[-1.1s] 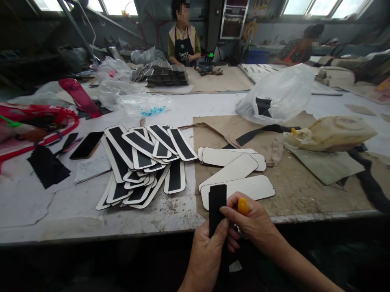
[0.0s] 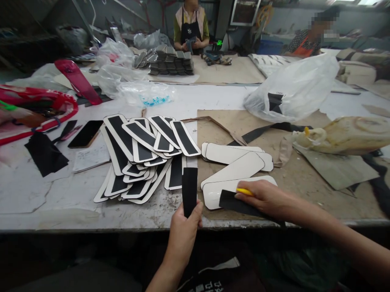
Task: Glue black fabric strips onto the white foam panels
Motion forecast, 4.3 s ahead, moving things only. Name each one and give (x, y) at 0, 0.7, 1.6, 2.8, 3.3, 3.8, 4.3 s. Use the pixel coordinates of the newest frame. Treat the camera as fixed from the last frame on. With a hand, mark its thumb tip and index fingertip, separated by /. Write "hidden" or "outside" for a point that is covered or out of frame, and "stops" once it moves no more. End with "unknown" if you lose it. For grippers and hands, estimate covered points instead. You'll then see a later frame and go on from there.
yellow-handled glue brush: (246, 192) (231, 186) (282, 184) (280, 181) (283, 177) (304, 185) (301, 193)
bunch of black fabric strips: (190, 193) (202, 181) (204, 183) (205, 183) (204, 183) (196, 185) (182, 188)
white foam panel: (235, 189) (235, 189) (235, 189) (235, 189) (235, 189) (244, 196) (236, 205)
black fabric strip: (247, 207) (238, 195) (240, 192) (240, 191) (242, 192) (244, 195) (237, 205)
left hand: (203, 202)/(201, 207) (212, 191)/(206, 198) (214, 193)/(206, 200) (213, 192)/(206, 199) (213, 192)/(207, 199) (208, 196)/(200, 201) (195, 199)/(192, 197)
right hand: (239, 194)/(246, 201) (224, 188)/(221, 190) (263, 181)/(269, 185) (264, 180)/(270, 181) (276, 177)/(275, 181) (283, 180)/(293, 189) (285, 187)/(293, 198)

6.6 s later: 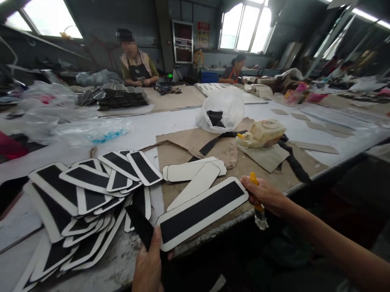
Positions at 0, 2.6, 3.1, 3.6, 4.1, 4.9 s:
yellow-handled glue brush: (257, 200) (246, 130) (244, 132) (231, 155) (210, 194) (235, 180)
bunch of black fabric strips: (143, 227) hidden hidden (168, 204) (170, 206) (171, 206)
white foam panel: (203, 213) (118, 171) stops
black fabric strip: (203, 213) (118, 171) stops
right hand: (243, 178)/(248, 192) (245, 125)/(246, 128) (244, 132)/(244, 134) unknown

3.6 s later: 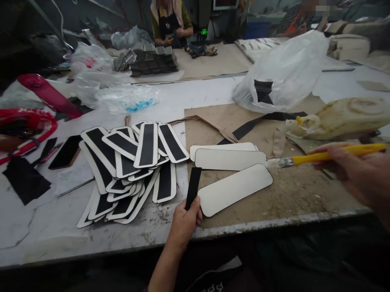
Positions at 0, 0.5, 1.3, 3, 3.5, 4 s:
yellow-handled glue brush: (285, 148) (248, 194) (289, 184) hidden hidden (343, 201)
bunch of black fabric strips: (193, 189) (196, 191) (196, 192) hidden hidden (174, 220)

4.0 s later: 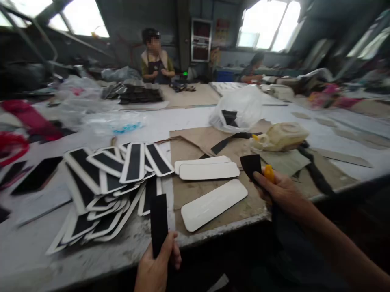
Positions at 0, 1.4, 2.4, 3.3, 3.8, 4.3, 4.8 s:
yellow-handled glue brush: (269, 182) (201, 203) (241, 182) (249, 182) (254, 180) (263, 188) (253, 189)
bunch of black fabric strips: (159, 225) (179, 205) (180, 206) (180, 206) (181, 206) (164, 206) (152, 207)
white foam panel: (214, 205) (214, 205) (214, 205) (214, 205) (221, 204) (223, 195) (205, 203)
black fabric strip: (259, 180) (213, 210) (214, 203) (213, 203) (218, 202) (220, 194) (204, 202)
left hand: (176, 233)/(178, 241) (188, 213)/(185, 222) (191, 214)/(186, 224) (191, 214)/(186, 224) (189, 216)/(186, 221) (177, 209)/(176, 214) (173, 211)/(171, 212)
right hand: (249, 175)/(255, 186) (200, 211)/(205, 210) (229, 187)/(234, 188) (243, 182)/(245, 186) (239, 183)/(248, 186) (244, 178)/(254, 184) (233, 184)/(242, 186)

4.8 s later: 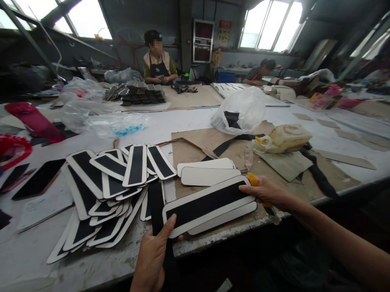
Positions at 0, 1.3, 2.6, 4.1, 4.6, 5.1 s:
yellow-handled glue brush: (260, 193) (245, 184) (232, 180) (267, 178) (253, 199) (272, 190)
bunch of black fabric strips: (157, 211) (138, 216) (124, 215) hidden hidden hidden
white foam panel: (209, 205) (199, 197) (184, 197) (139, 175) stops
white foam panel: (224, 217) (224, 217) (224, 217) (224, 217) (227, 205) (223, 211)
black fabric strip: (209, 205) (200, 196) (184, 198) (139, 175) stops
left hand: (178, 215)/(175, 215) (157, 214)/(161, 209) (147, 219)/(140, 211) unknown
right hand: (238, 187)/(248, 189) (226, 176)/(236, 183) (211, 175)/(221, 178) (257, 175)/(262, 185) (248, 198)/(249, 202) (275, 174)/(262, 182)

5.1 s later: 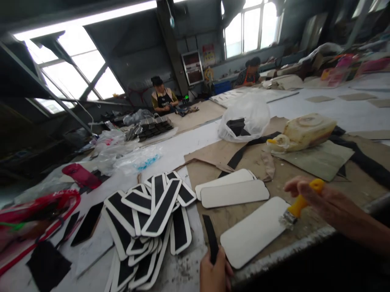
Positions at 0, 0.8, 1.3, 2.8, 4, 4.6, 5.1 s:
yellow-handled glue brush: (300, 203) (268, 225) (301, 206) (286, 220) (243, 246) (266, 259) (289, 218)
bunch of black fabric strips: hidden (211, 242) (210, 243) (211, 244) (221, 265) (246, 268) (203, 270)
black fabric strip: hidden hidden hidden hidden (222, 257) (247, 256) (284, 234)
right hand: (296, 185)/(286, 193) (263, 214)/(266, 218) (293, 205)/(293, 205) (288, 214)/(286, 215) (222, 257)/(229, 264) (242, 237)/(256, 253) (271, 223)/(286, 231)

